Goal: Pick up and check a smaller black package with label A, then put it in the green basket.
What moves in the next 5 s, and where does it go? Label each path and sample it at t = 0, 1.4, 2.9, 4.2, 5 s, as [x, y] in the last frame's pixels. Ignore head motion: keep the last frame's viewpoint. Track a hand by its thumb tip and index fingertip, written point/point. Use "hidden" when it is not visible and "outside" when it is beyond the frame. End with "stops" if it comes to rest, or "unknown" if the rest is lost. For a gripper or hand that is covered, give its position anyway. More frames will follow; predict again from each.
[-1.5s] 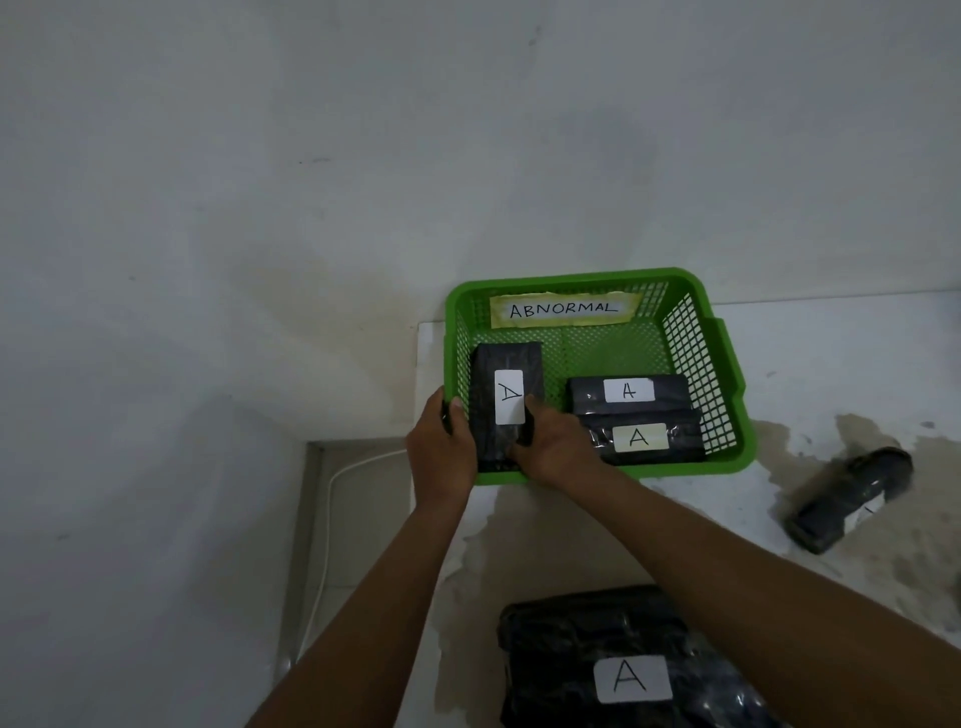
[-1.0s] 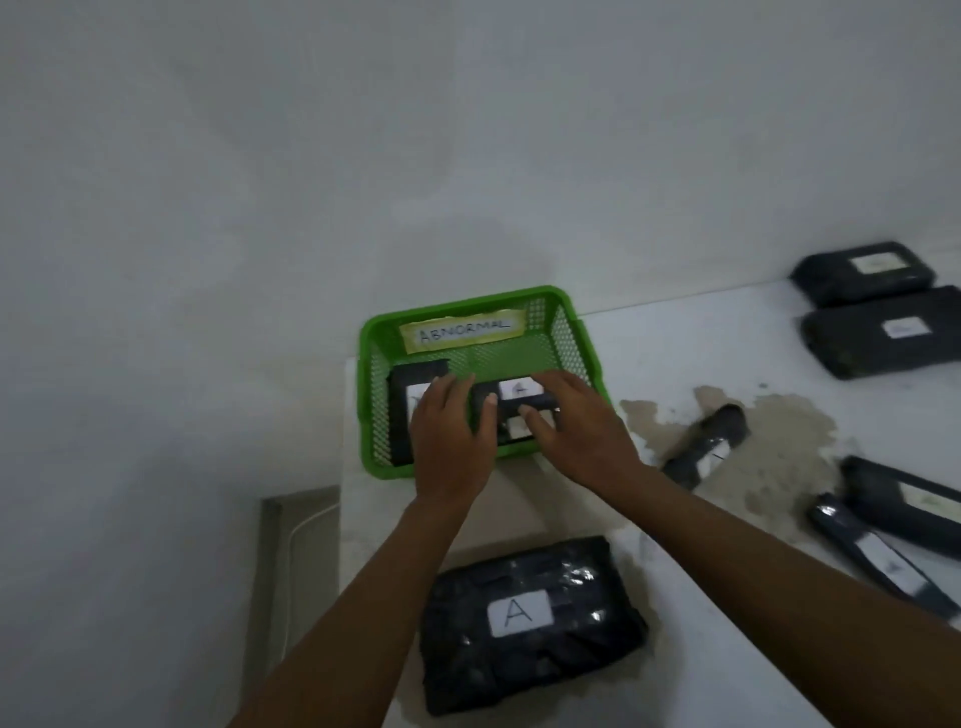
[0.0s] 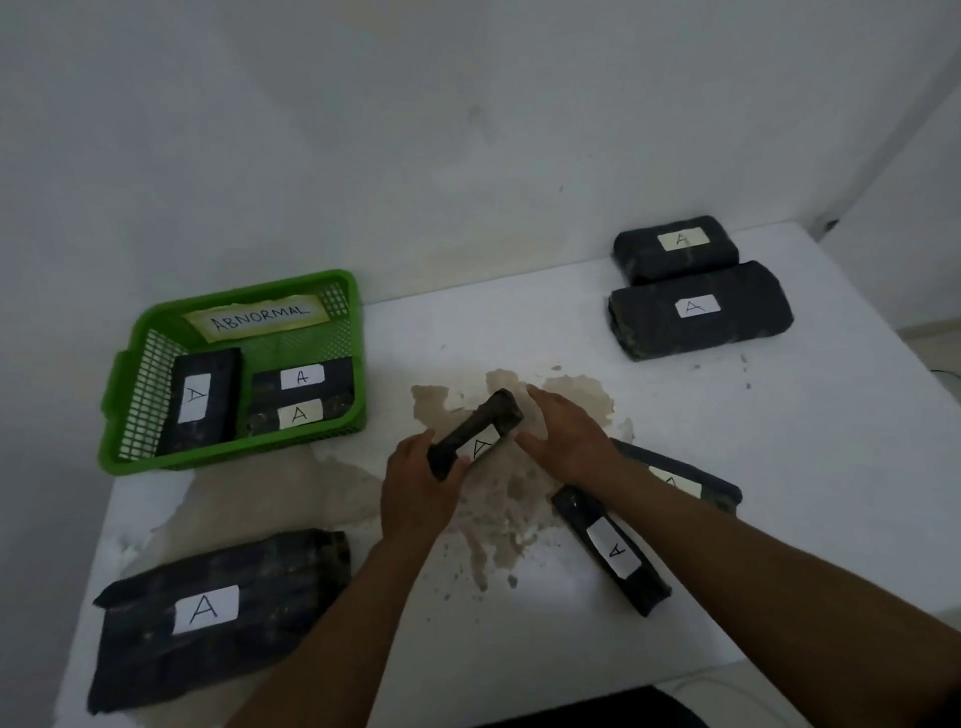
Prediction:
small glossy black package with A label: [475, 434] [455, 92] [465, 124] [467, 148] [451, 151]
left hand: [465, 452]/[431, 428] [388, 73]/[377, 41] [391, 115]/[376, 57] [396, 128]/[378, 90] [368, 107]/[367, 109]
right hand: [512, 428]/[530, 380] [486, 61]/[533, 13] [498, 101]/[545, 23] [493, 148]/[524, 80] [496, 108]/[502, 110]

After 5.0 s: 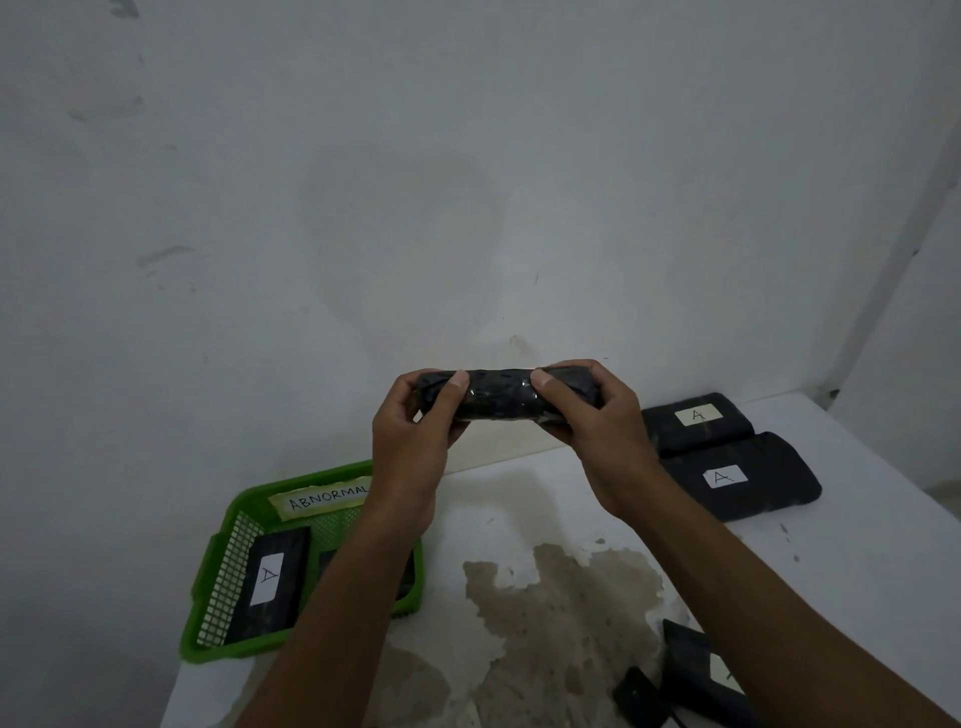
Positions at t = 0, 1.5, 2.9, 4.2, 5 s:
small glossy black package with A label: [506, 393] [522, 385] [524, 473] [311, 580] [310, 562]
left hand: [455, 379]/[454, 378] [503, 380]/[492, 349] [503, 414]/[521, 425] [261, 542]/[265, 537] [210, 552]/[198, 529]
right hand: [538, 376]/[541, 375] [534, 383]/[533, 355] [522, 403]/[511, 409] [277, 564]/[297, 547] [285, 539]/[316, 496]

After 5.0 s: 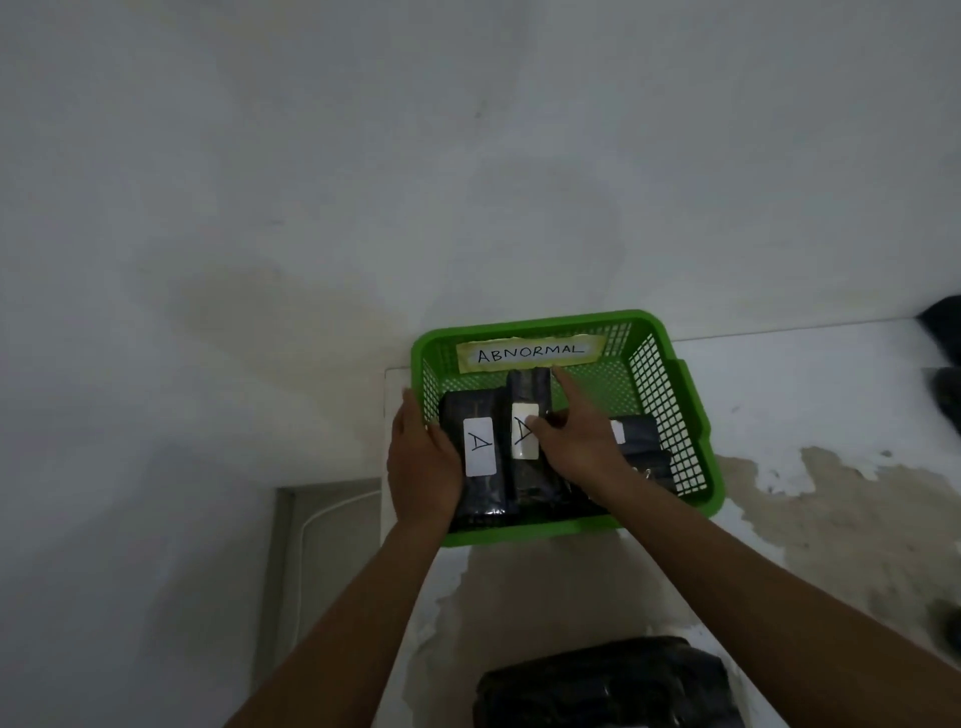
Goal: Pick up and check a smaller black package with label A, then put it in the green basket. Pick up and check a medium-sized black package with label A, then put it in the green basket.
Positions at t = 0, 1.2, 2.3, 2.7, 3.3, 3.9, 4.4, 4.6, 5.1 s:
left hand: [429, 416]/[401, 382] [475, 463]/[470, 399] [496, 426]/[493, 377] [513, 422]/[506, 378] [863, 537]/[821, 477] outside outside outside outside
right hand: [527, 412]/[554, 359] [508, 461]/[520, 397] [508, 484]/[521, 399] [530, 467]/[535, 393] [960, 560]/[942, 481] outside outside outside outside

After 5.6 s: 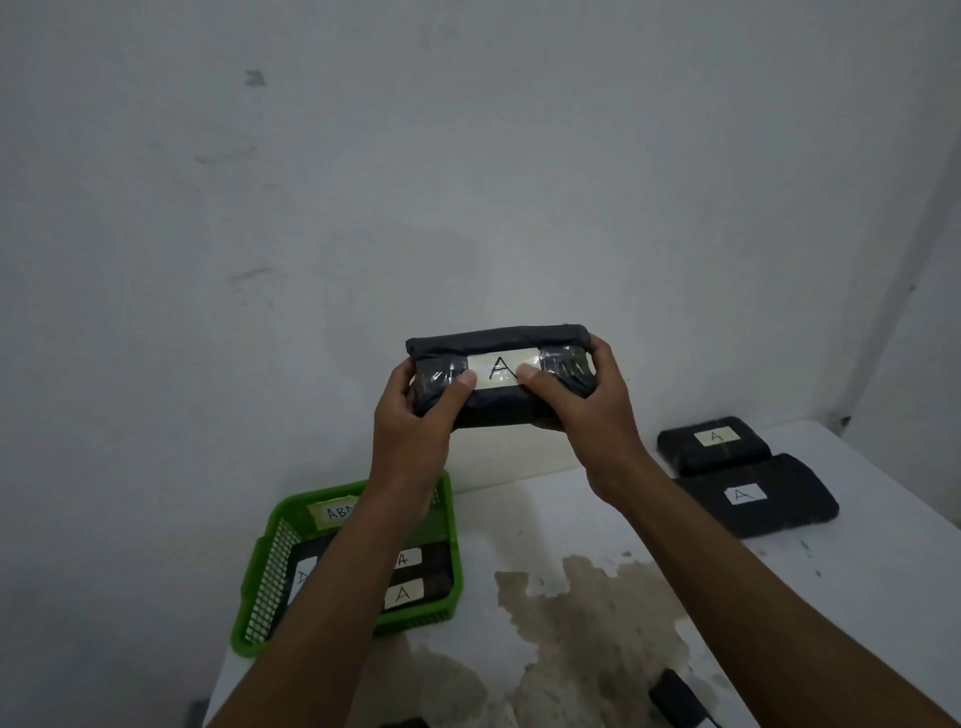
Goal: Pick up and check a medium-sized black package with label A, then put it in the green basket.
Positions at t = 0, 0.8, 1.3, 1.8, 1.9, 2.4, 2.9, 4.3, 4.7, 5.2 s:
medium black package with cream A label: [500, 375] [471, 347] [493, 352] [486, 360] [486, 357] [487, 353] [488, 351] [491, 371] [492, 390] [500, 393]
left hand: [469, 374]/[451, 355] [414, 320]/[423, 318] [434, 326]/[457, 330] [441, 351]/[446, 342] [448, 345]/[419, 327] [446, 343]/[425, 310] [436, 320]/[435, 326] [468, 334]/[486, 336] [469, 358]/[486, 357] [462, 330]/[489, 350]
right hand: [524, 371]/[554, 330] [511, 319]/[522, 320] [532, 332]/[549, 334] [526, 347]/[530, 326] [519, 340]/[530, 321] [516, 340]/[533, 312] [526, 320]/[536, 317] [511, 357]/[502, 308] [517, 362]/[498, 358] [497, 381]/[502, 360]

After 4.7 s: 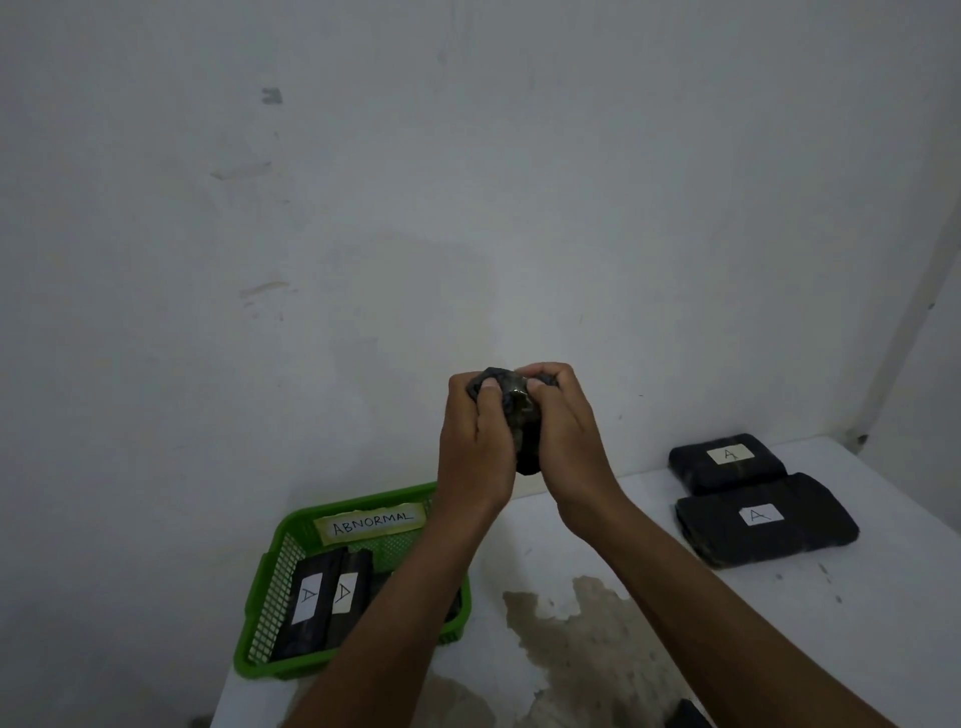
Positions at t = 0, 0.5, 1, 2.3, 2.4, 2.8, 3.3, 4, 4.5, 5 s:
medium black package with cream A label: [512, 414] [521, 418] [512, 391] [512, 415] [523, 426] [516, 460] [418, 550] [390, 550] [396, 517] [410, 528]
left hand: [485, 377]/[502, 376] [478, 349]/[504, 369] [476, 402]/[460, 383] [475, 386]/[495, 383] [463, 382]/[502, 384] [499, 458]/[449, 412] [403, 544]/[367, 512] [356, 557]/[348, 534] [370, 510]/[362, 495] [386, 517]/[378, 508]
right hand: [534, 382]/[515, 378] [514, 401]/[519, 379] [553, 384]/[577, 343] [536, 387]/[530, 388] [548, 394]/[540, 396] [554, 440]/[524, 430] [420, 530]/[429, 500] [409, 525]/[430, 523] [451, 494]/[456, 495] [454, 512]/[446, 529]

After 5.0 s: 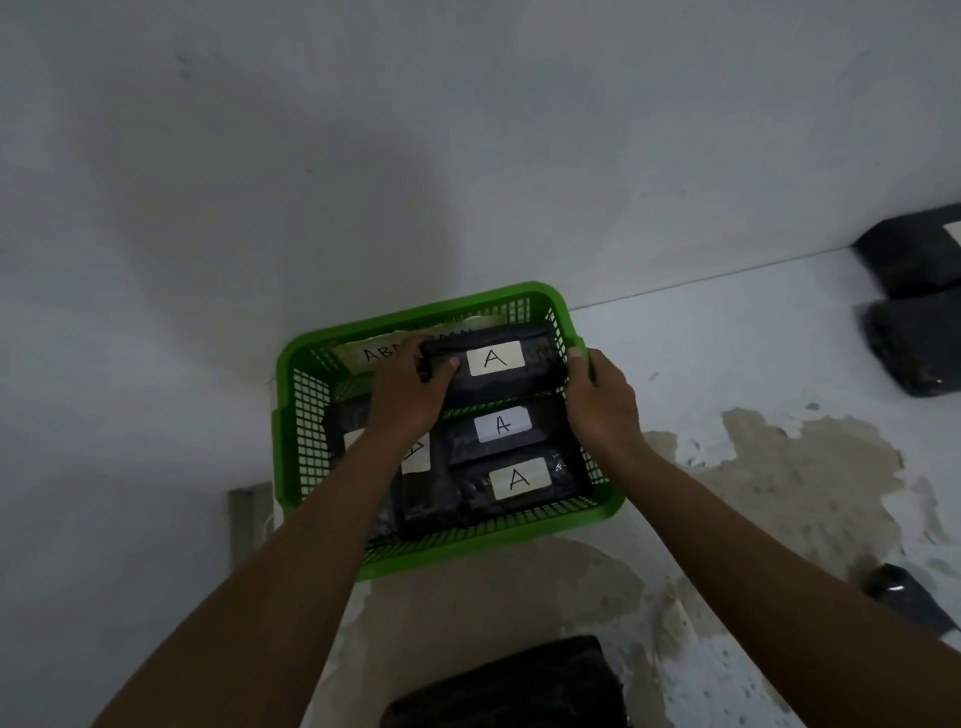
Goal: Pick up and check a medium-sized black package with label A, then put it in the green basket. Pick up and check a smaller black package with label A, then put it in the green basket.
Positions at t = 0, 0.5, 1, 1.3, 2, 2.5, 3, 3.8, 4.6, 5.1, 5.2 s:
medium black package with cream A label: [494, 363] [496, 366] [482, 371] [481, 374] [474, 377] [474, 377] [474, 377] [474, 377] [474, 377] [474, 377] hidden
slim black package with white A label: [911, 600] [911, 600] hidden hidden hidden [959, 665] [953, 651] outside outside outside outside
left hand: [458, 351]/[435, 331] [467, 392]/[421, 337] [447, 408]/[407, 371] [442, 420]/[407, 396] [800, 524]/[763, 476] outside/[913, 571] outside/[908, 552] outside outside outside outside
right hand: [580, 347]/[563, 371] [551, 366]/[567, 315] [492, 385]/[479, 342] [498, 386]/[483, 346] [899, 546]/[894, 494] outside outside outside outside outside outside

